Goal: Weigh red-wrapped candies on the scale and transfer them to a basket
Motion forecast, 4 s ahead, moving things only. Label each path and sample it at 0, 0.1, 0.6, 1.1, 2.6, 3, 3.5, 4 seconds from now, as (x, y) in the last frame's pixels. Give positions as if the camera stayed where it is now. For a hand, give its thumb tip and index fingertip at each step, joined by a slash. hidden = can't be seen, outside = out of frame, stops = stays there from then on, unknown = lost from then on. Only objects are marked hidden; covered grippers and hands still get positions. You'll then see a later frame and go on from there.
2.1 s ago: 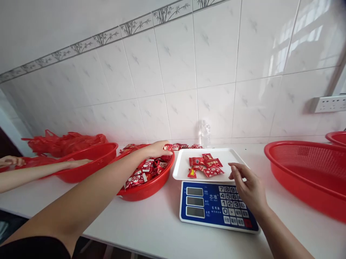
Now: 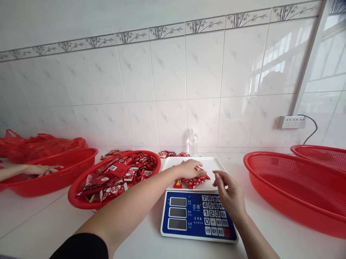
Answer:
handful of red-wrapped candies: (195, 183) (195, 183) (195, 183) (195, 183) (195, 183) (191, 181) (194, 174) (230, 161)
left hand: (207, 172)/(203, 168) (198, 165)/(197, 160) (160, 178)/(160, 167) (154, 180)/(154, 170) (157, 180)/(157, 168) (159, 179)/(159, 168) stops
right hand: (217, 176)/(213, 174) (216, 176)/(212, 174) (219, 177)/(222, 169) (167, 185)/(169, 171) (187, 164)/(191, 160) (181, 178)/(186, 165) (189, 169)/(192, 166) (222, 148)/(226, 149)

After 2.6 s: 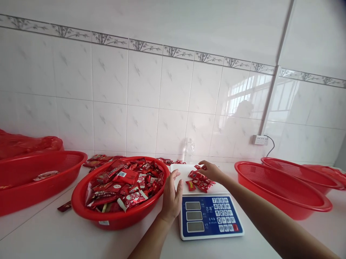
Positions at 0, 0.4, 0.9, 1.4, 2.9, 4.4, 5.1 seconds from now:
handful of red-wrapped candies: (204, 183) (201, 185) (202, 179) (231, 167) hidden hidden hidden
left hand: (180, 182)/(178, 171) (181, 181)/(179, 172) (182, 182)/(181, 172) (182, 181)/(180, 172) (182, 182)/(181, 173) (181, 182)/(179, 174) (184, 189)/(183, 178)
right hand: (197, 169)/(198, 166) (194, 182)/(195, 170) (198, 174)/(200, 172) (226, 156)/(227, 157) (197, 182)/(196, 173) (199, 182)/(196, 168) (192, 181)/(190, 181)

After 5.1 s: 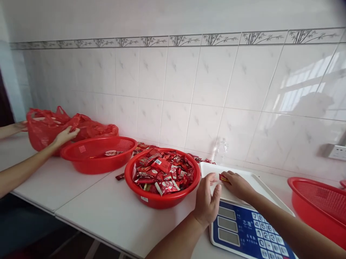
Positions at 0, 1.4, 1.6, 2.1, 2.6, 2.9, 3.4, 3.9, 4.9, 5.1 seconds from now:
red candy packet with white label: hidden hidden hidden hidden hidden hidden hidden (190, 157) (246, 190) (246, 190)
small red candy packet: hidden hidden hidden hidden hidden hidden hidden hidden (240, 171) (238, 179)
left hand: (218, 187)/(216, 175) (219, 187)/(218, 176) (219, 188)/(217, 177) (219, 174)/(220, 170) (188, 182)/(189, 181) (188, 164)/(184, 163) (189, 183)/(185, 166) (184, 165)/(186, 157) (238, 179)/(229, 159) (237, 181)/(228, 164)
right hand: (223, 180)/(221, 179) (292, 189)/(291, 183) (286, 196)/(282, 189) (284, 200)/(274, 197) (288, 199)/(279, 195) (288, 198)/(278, 195) (292, 199)/(282, 197) (291, 199)/(281, 197) (297, 197)/(285, 196) (297, 197)/(285, 196)

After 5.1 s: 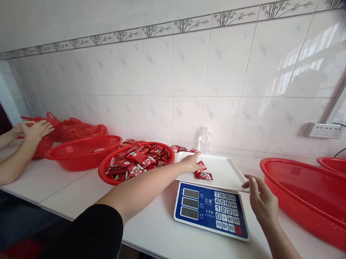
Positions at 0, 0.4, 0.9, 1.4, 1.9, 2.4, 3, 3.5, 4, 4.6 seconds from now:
bunch of red-wrapped candies: hidden hidden hidden hidden hidden hidden hidden hidden (156, 150) (182, 166)
left hand: (205, 169)/(201, 154) (171, 155)/(169, 150) (164, 169)/(165, 159) (165, 168)/(162, 161) (158, 162)/(161, 156) (155, 164)/(163, 153) (158, 154)/(157, 152) unknown

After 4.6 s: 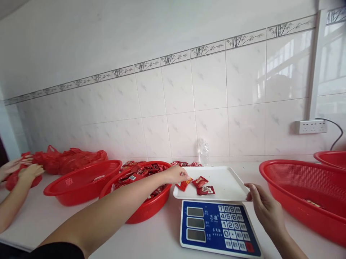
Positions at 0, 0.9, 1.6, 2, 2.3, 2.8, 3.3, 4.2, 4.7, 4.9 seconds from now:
bunch of red-wrapped candies: (184, 183) (199, 189) (196, 185) stops
left hand: (188, 179)/(188, 180) (208, 182)/(205, 173) (173, 182)/(172, 180) unknown

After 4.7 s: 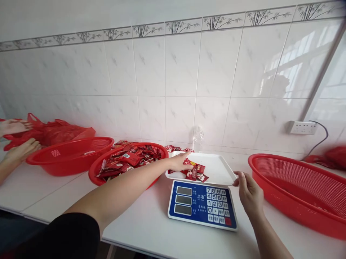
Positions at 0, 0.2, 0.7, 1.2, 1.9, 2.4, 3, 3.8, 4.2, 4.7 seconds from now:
bunch of red-wrapped candies: (190, 169) (190, 169) (190, 169) (190, 169) (180, 166) (178, 165) stops
left hand: (193, 170)/(191, 157) (203, 172)/(197, 159) (175, 162)/(176, 153) (170, 165)/(171, 157) (169, 163)/(170, 157) (170, 163)/(172, 157) (180, 170)/(181, 166) (177, 167)/(178, 163) stops
right hand: (240, 174)/(234, 175) (240, 174)/(234, 175) (235, 175)/(231, 174) (205, 170)/(204, 169) (190, 176)/(185, 168) (203, 162)/(203, 163) (192, 167)/(191, 165) (211, 163)/(212, 160) (211, 159)/(212, 157) (195, 161)/(200, 153)

